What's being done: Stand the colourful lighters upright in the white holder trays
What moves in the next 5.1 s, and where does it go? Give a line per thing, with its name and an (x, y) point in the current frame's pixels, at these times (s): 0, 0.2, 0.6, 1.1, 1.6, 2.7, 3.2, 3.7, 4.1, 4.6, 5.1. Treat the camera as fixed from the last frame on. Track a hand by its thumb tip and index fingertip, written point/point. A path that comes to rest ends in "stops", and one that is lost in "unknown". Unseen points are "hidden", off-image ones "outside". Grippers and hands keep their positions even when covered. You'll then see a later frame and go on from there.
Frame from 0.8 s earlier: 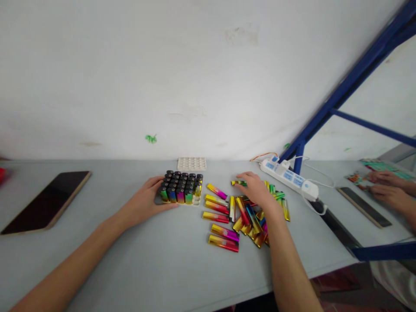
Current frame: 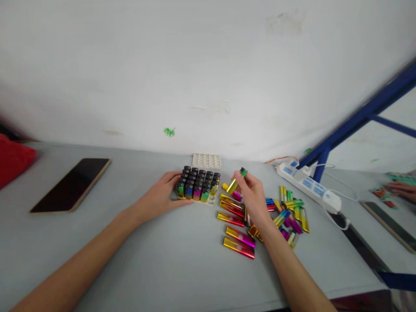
green-gold lighter: (237, 181) (238, 180) (239, 186) (233, 183) (216, 191) (213, 193) (213, 193) (213, 193) (213, 193) (213, 193) hidden
magenta-gold lighter: (233, 192) (233, 192) (233, 192) hidden hidden (234, 183) (237, 179) (232, 186) (228, 191) (224, 194) (213, 196)
right hand: (231, 169)/(232, 180) (232, 167)/(230, 179) (226, 175)/(236, 194) (223, 177)/(224, 190) (210, 191)/(217, 198) (234, 185)/(235, 186) (239, 167)/(232, 175) unknown

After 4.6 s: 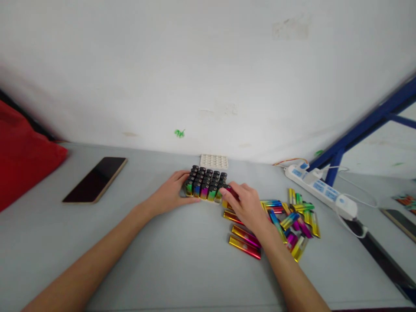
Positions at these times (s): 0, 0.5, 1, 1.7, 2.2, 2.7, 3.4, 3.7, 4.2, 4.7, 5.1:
white holder tray: (205, 197) (205, 195) (203, 195) (220, 174) (224, 175) stops
white holder tray: (214, 161) (214, 161) (213, 161) (252, 182) (201, 195) (209, 192) (214, 193) (218, 195) (219, 198) stops
magenta-gold lighter: (231, 192) (220, 195) (237, 172) stops
blue-gold lighter: (278, 225) (278, 225) (278, 225) (278, 225) (278, 225) (275, 220) (245, 170) (232, 172) (232, 183) (213, 187) (207, 183)
left hand: (201, 199)/(198, 178) (200, 200)/(197, 179) (200, 198)/(198, 178) (214, 176)/(209, 165) (184, 191)/(183, 174) (202, 203)/(198, 182) (204, 205)/(200, 184) (208, 208)/(205, 187) (210, 211)/(207, 189) stops
right hand: (218, 188)/(227, 200) (211, 198)/(223, 206) (224, 171)/(219, 167) (262, 195)/(256, 195) (210, 201)/(208, 201) (272, 219)/(269, 212) (235, 167)/(239, 172) (224, 165)/(232, 186) (220, 177)/(227, 190) (207, 186)/(214, 195) (205, 187)/(208, 188)

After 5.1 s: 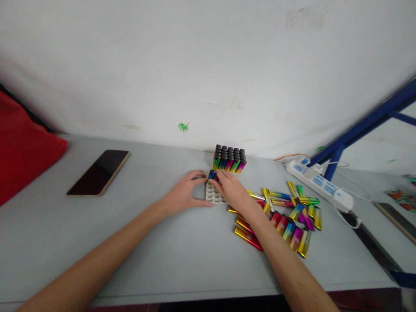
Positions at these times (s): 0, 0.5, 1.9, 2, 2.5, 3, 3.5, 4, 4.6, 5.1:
red-gold lighter: (233, 210) (241, 211) (230, 181) (230, 182) (228, 179) (219, 185) (212, 179) stops
gold lighter: (257, 195) (257, 195) (257, 195) (257, 195) (257, 195) (257, 195) (257, 195) (254, 192) (255, 170) (243, 174)
right hand: (208, 181)/(211, 182) (246, 208)/(243, 206) (214, 174)/(225, 189) (215, 177)/(227, 191) (217, 176)/(221, 187) (209, 186)/(211, 188) (212, 183)/(217, 188) (255, 195)/(253, 196) (256, 157)/(249, 162) (229, 169)/(238, 186)

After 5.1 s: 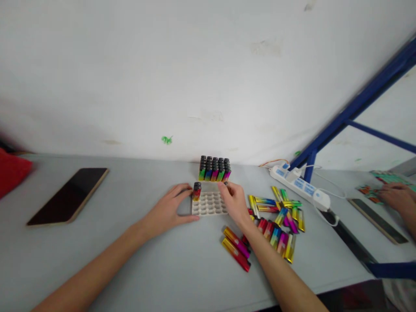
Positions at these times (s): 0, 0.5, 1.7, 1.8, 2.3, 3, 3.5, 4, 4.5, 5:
gold lighter: (226, 185) (223, 186) (198, 195) stops
silver-gold lighter: (254, 206) (254, 206) (254, 206) (253, 205) (253, 202) (243, 178) (224, 181) (223, 187) (208, 206) (199, 202)
right hand: (215, 180)/(225, 196) (214, 183)/(218, 195) (206, 192)/(210, 199) (224, 182)/(225, 190) (253, 204)/(252, 204) (238, 173)/(239, 173) (220, 169)/(219, 187) (220, 171)/(217, 194) (200, 195)/(210, 205) (195, 204)/(198, 206)

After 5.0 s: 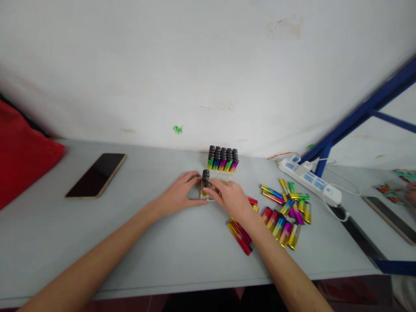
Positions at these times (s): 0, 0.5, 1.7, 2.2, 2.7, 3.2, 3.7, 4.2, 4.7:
red-gold lighter: (239, 238) (239, 238) (226, 167) (230, 178) (213, 185) (206, 187) (207, 191) stops
red-gold lighter: (252, 201) (252, 201) (252, 201) (252, 201) (252, 201) (252, 201) (246, 197) (241, 168) (235, 168)
right hand: (203, 191)/(205, 193) (250, 235)/(249, 234) (219, 160)/(219, 170) (216, 176)/(223, 189) (205, 183)/(216, 194) (198, 194)/(207, 195) (247, 201)/(244, 200) (232, 164)/(233, 173) (221, 160)/(228, 179)

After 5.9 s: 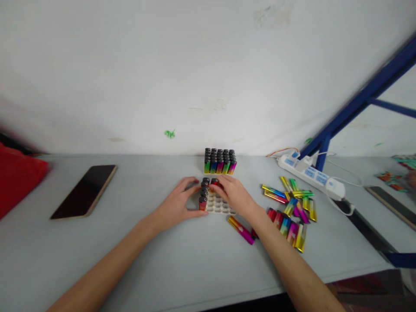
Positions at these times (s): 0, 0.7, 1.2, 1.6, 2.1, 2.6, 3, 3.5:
magenta-gold lighter: (241, 230) (239, 227) (243, 174) (236, 168) (239, 181) (238, 183) (231, 179) (218, 187)
right hand: (206, 186)/(213, 191) (244, 232)/(241, 230) (236, 163)/(239, 176) (228, 168)/(225, 176) (221, 180)/(235, 194) (219, 181)/(234, 194) (220, 179)/(222, 188) (212, 189)/(217, 195)

